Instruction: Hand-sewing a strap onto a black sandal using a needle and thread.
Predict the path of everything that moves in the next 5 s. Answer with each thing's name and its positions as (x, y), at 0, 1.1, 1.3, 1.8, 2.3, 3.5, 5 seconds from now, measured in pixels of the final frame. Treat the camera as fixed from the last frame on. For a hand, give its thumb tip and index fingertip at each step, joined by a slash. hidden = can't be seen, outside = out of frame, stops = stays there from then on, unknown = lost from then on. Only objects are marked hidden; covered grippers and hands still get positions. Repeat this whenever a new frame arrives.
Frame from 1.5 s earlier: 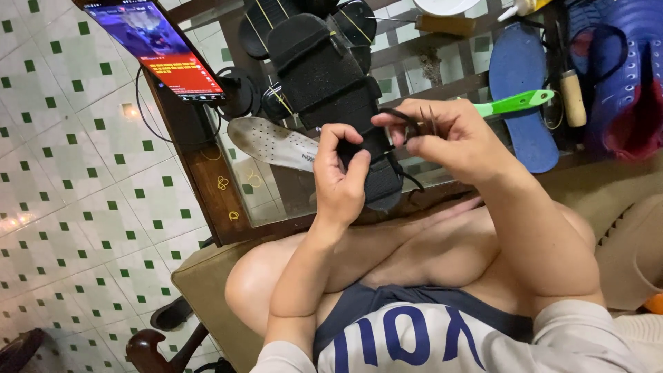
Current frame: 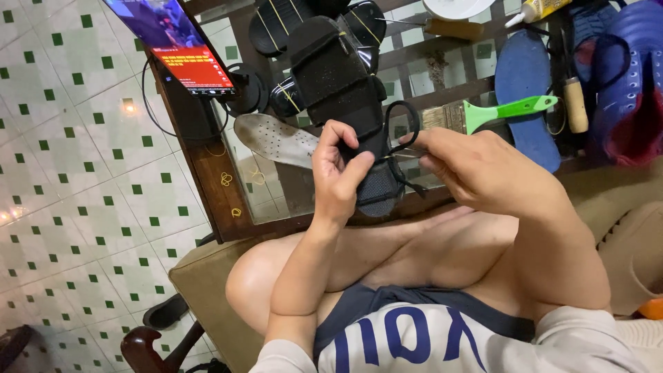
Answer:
black sandal: (347, 109) (360, 116) (364, 119) (375, 119) (363, 117) (375, 120) (363, 115)
thin black strap: (412, 112) (406, 126) (408, 130) (442, 109) (444, 102) (452, 106) (444, 107)
metal tweezers: (412, 153) (408, 160) (408, 161) (442, 126) (431, 150) (441, 130) (409, 162)
left hand: (366, 158)/(355, 147) (379, 160)/(359, 153) (381, 161)/(362, 153) (392, 167)/(372, 157) (381, 162)/(361, 152) (392, 167)/(372, 155) (382, 162)/(360, 153)
right hand: (427, 165)/(415, 145) (433, 163)/(420, 158) (432, 164)/(420, 158) (461, 125)/(449, 126) (458, 157)/(446, 144) (463, 138)/(455, 131) (435, 166)/(422, 157)

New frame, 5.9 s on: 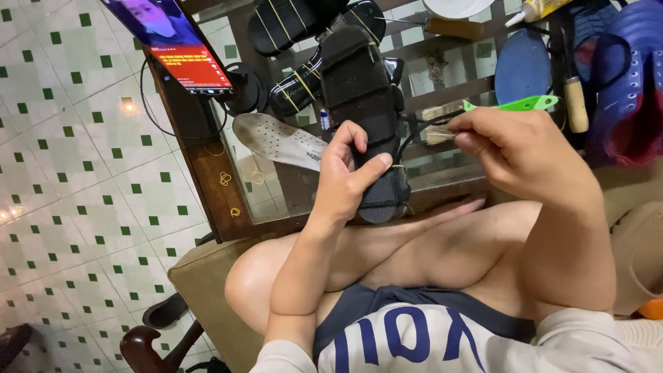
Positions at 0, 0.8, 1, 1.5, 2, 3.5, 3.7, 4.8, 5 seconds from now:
black sandal: (367, 114) (362, 114) (362, 114) (367, 114) (357, 106) (414, 60) (415, 60) (401, 50) (406, 54)
thin black strap: (451, 115) (460, 122) (456, 126) (474, 94) (451, 119) (453, 80) (454, 80) (440, 83) (442, 85)
metal tweezers: (443, 134) (409, 159) (409, 159) (463, 140) (513, 122) (447, 115) (447, 115) (429, 117) (431, 119)
left hand: (382, 162)/(360, 153) (383, 160)/(359, 153) (384, 161)/(360, 154) (387, 164)/(363, 156) (382, 151)/(364, 144) (263, 90)/(227, 70) (263, 93)/(225, 71) (401, 130)/(384, 97) (416, 147)/(391, 95)
right hand: (471, 142)/(458, 128) (430, 167)/(417, 152) (440, 165)/(424, 156) (484, 122)/(465, 107) (510, 140)/(514, 115) (422, 124)/(415, 101) (420, 126)/(412, 98) (409, 130)/(404, 104) (413, 130)/(405, 107)

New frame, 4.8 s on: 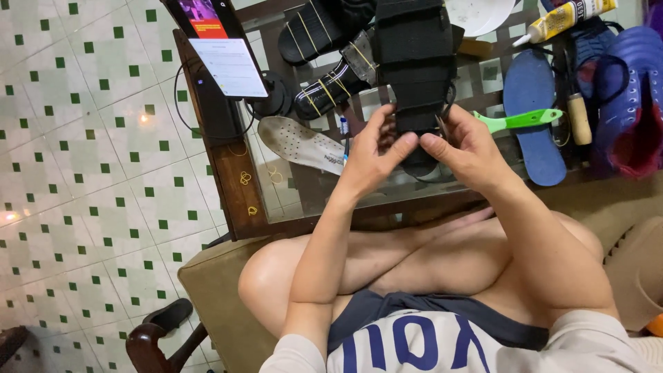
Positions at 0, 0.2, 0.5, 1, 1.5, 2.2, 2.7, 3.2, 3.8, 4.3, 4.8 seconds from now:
black sandal: (416, 64) (422, 68) (423, 69) (424, 70) (425, 71) (399, 90) (411, 99) (404, 99) (400, 99) (406, 102) (417, 104)
thin black strap: (452, 95) (454, 97) (455, 98) (454, 99) (454, 99) (449, 115) (445, 134) (456, 109) (468, 107) (473, 113) (481, 109)
metal tweezers: (441, 126) (443, 128) (443, 129) (439, 129) (438, 128) (439, 150) (463, 117) (473, 120) (484, 114) (506, 105) (520, 100)
left hand: (415, 137)/(398, 108) (429, 153)/(404, 106) (427, 155)/(408, 114) (425, 149)/(405, 124) (427, 151)/(404, 126) (420, 134)/(411, 119) (420, 149)/(416, 121) (428, 156)/(411, 118) (407, 155)/(408, 118) (405, 154)/(411, 119) (409, 159)/(423, 123)
right hand: (423, 137)/(417, 113) (425, 138)/(419, 116) (425, 143)/(420, 123) (424, 140)/(419, 118) (427, 141)/(422, 118) (431, 167)/(425, 151) (449, 129)/(447, 144) (444, 127)/(443, 133) (458, 119)/(451, 124) (480, 104)/(470, 114) (491, 97)/(479, 106)

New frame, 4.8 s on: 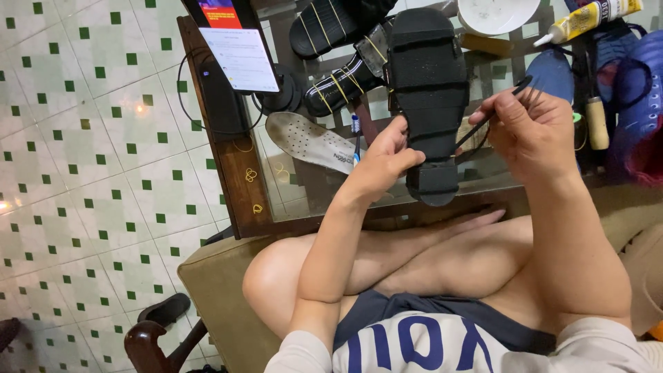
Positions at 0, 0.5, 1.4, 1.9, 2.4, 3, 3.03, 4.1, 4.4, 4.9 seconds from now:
black sandal: (428, 103) (428, 102) (387, 81) (407, 82) (406, 86) (403, 85) (404, 85) (389, 89) (401, 98) (413, 108)
thin black strap: (495, 110) (511, 93) (521, 106) (527, 114) (523, 101) (518, 106) (519, 106) (510, 115) (512, 115) (516, 118)
metal tweezers: (536, 102) (590, 78) hidden hidden (468, 157) (474, 163) (475, 163) (480, 181) (455, 175) (461, 178)
left hand: (418, 159)/(434, 122) (426, 159)/(432, 122) (417, 140)/(398, 104) (426, 151)/(413, 108) (417, 153)/(410, 111) (396, 149)/(408, 107) (395, 147)/(407, 107) (402, 157)/(400, 118) (405, 161)/(409, 113) (419, 164)/(422, 120)
right hand: (506, 97)/(493, 107) (550, 82)/(535, 93) unknown

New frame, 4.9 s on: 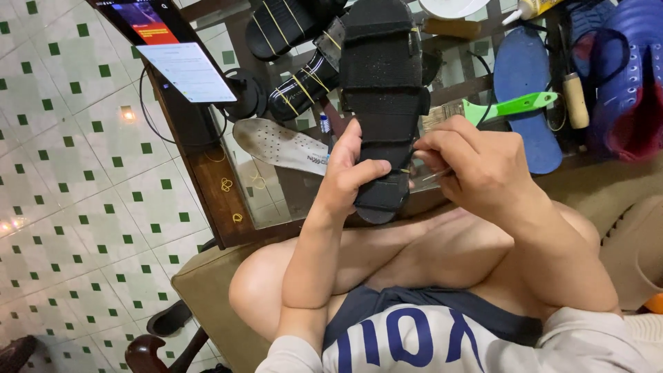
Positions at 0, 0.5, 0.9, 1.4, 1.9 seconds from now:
black sandal: (380, 106) (374, 100) (357, 96) (357, 103) (351, 102)
metal tweezers: (435, 176) (456, 180) (429, 207) (448, 173) (455, 168)
left hand: (391, 164)/(391, 117) (379, 171)/(382, 124) (395, 169)/(373, 116) (395, 171)/(369, 112) (384, 166)/(355, 107)
right hand: (428, 144)/(426, 142) (435, 161)/(434, 154) (435, 188)/(415, 176) (422, 164)/(410, 161) (407, 164)/(404, 161)

